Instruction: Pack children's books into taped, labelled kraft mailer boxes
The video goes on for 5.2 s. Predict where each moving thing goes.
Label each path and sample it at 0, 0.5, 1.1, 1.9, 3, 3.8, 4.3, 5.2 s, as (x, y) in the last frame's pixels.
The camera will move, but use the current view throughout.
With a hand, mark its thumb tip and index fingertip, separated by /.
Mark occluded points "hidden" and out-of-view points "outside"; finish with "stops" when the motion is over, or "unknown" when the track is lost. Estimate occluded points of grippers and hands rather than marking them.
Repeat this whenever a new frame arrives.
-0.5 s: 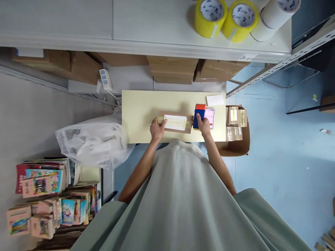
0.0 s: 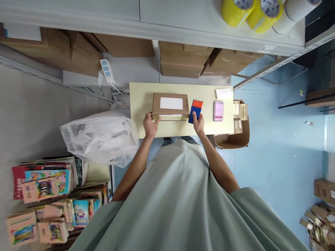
kraft mailer box: (171, 106) (169, 108) (169, 107) (168, 107) (167, 107) (168, 112) (170, 112) (165, 112)
orange and blue tape dispenser: (206, 117) (199, 126) (200, 121) (194, 116) (193, 115) (189, 122) (199, 100) (181, 121)
left hand: (160, 115)/(155, 112) (161, 122)/(152, 109) (192, 101)/(184, 99) (189, 105)/(186, 98) (187, 104)/(186, 97) (186, 113)/(184, 107) (187, 114)/(186, 109) (181, 108)/(180, 102)

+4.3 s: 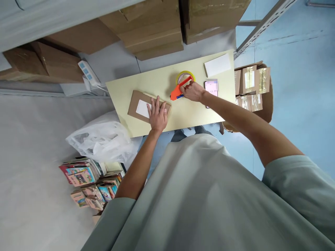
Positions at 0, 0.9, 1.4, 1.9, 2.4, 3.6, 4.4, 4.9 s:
kraft mailer box: (149, 109) (144, 109) (145, 109) (144, 109) (144, 110) (144, 111) (140, 113) (139, 112)
orange and blue tape dispenser: (182, 86) (166, 116) (185, 101) (179, 99) (171, 116) (175, 94) (176, 93) (172, 90)
left hand: (166, 109)/(167, 101) (158, 102)/(158, 94) (160, 106)/(161, 99) (155, 104)/(152, 96) (161, 110)/(160, 103) (166, 115)/(160, 105) (161, 114)/(160, 104) (161, 116)/(162, 106)
right hand: (187, 90)/(183, 87) (167, 119)/(164, 119) (187, 106)/(184, 102) (184, 101)/(179, 98) (175, 121)/(170, 120) (176, 104)/(172, 102) (174, 100)/(175, 97) (168, 99)/(169, 97)

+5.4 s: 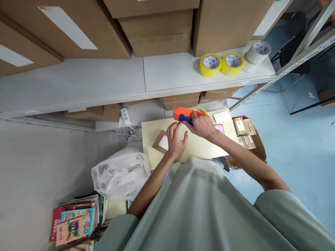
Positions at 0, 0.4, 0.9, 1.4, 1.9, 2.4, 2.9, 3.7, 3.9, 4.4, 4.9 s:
kraft mailer box: (169, 144) (169, 144) (169, 146) (172, 146) (183, 141) (183, 141) (183, 143) (189, 136) (187, 139) stops
orange and blue tape dispenser: (188, 116) (172, 66) (172, 75) stops
left hand: (185, 132)/(180, 121) (170, 88)/(164, 69) (158, 130)/(154, 123) (164, 128)/(161, 130) (169, 140)/(168, 141) (170, 141)/(169, 147) (172, 142)/(170, 149) (178, 150)/(178, 146) (175, 152)/(176, 145) (181, 142)/(174, 143) (185, 143)/(182, 147)
right hand: (184, 121)/(192, 115) (167, 71)/(174, 66) (186, 115)/(192, 109) (192, 142)/(187, 144) (201, 139)/(198, 140) (196, 135)/(196, 140) (197, 138)/(197, 146) (203, 145)/(202, 141) (209, 141)/(206, 138) (226, 126)/(222, 126) (204, 147)/(201, 141)

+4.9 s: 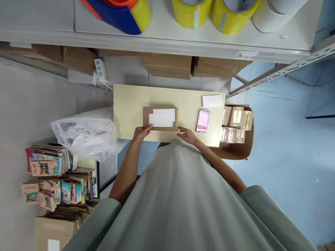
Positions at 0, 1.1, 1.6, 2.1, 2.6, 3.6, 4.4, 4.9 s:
white shipping label: hidden hidden hidden (210, 100) (210, 100) (211, 99) (225, 96) (228, 100)
right hand: (175, 134)/(177, 126) (173, 129)/(177, 126) (220, 102)/(220, 102) (217, 104)/(218, 102) unknown

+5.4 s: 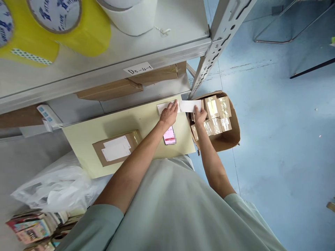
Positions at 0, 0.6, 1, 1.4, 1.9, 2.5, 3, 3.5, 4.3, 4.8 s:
white shipping label: (191, 106) (177, 131) (127, 159) (44, 199) outside outside outside outside outside outside
left hand: (172, 115)/(178, 103) (166, 126)/(175, 132) (120, 169)/(130, 167) (19, 231)/(59, 211) outside outside outside outside outside outside
right hand: (195, 104)/(194, 110) (179, 137)/(175, 135) (134, 174)/(132, 154) (54, 219)/(58, 188) outside outside outside outside outside outside

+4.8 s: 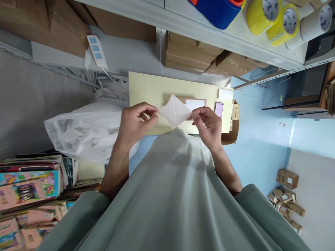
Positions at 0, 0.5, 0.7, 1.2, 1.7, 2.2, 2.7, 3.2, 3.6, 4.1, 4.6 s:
white shipping label: (181, 112) (199, 103) (202, 102) (200, 105) (212, 110) (212, 110) (208, 113) (208, 113) (202, 118) (196, 111) (192, 109)
label backing paper: (167, 112) (78, 95) (44, 89) (78, 83) hidden hidden hidden hidden hidden hidden hidden
right hand: (192, 112)/(191, 116) (211, 103)/(210, 109) (208, 104)/(206, 110) (208, 107)/(207, 110) (210, 118)/(207, 119) (216, 116)/(211, 115) (218, 115)/(215, 118) (219, 114)/(214, 119) (215, 119)/(212, 124) (207, 110)/(206, 116) (201, 109)/(200, 112)

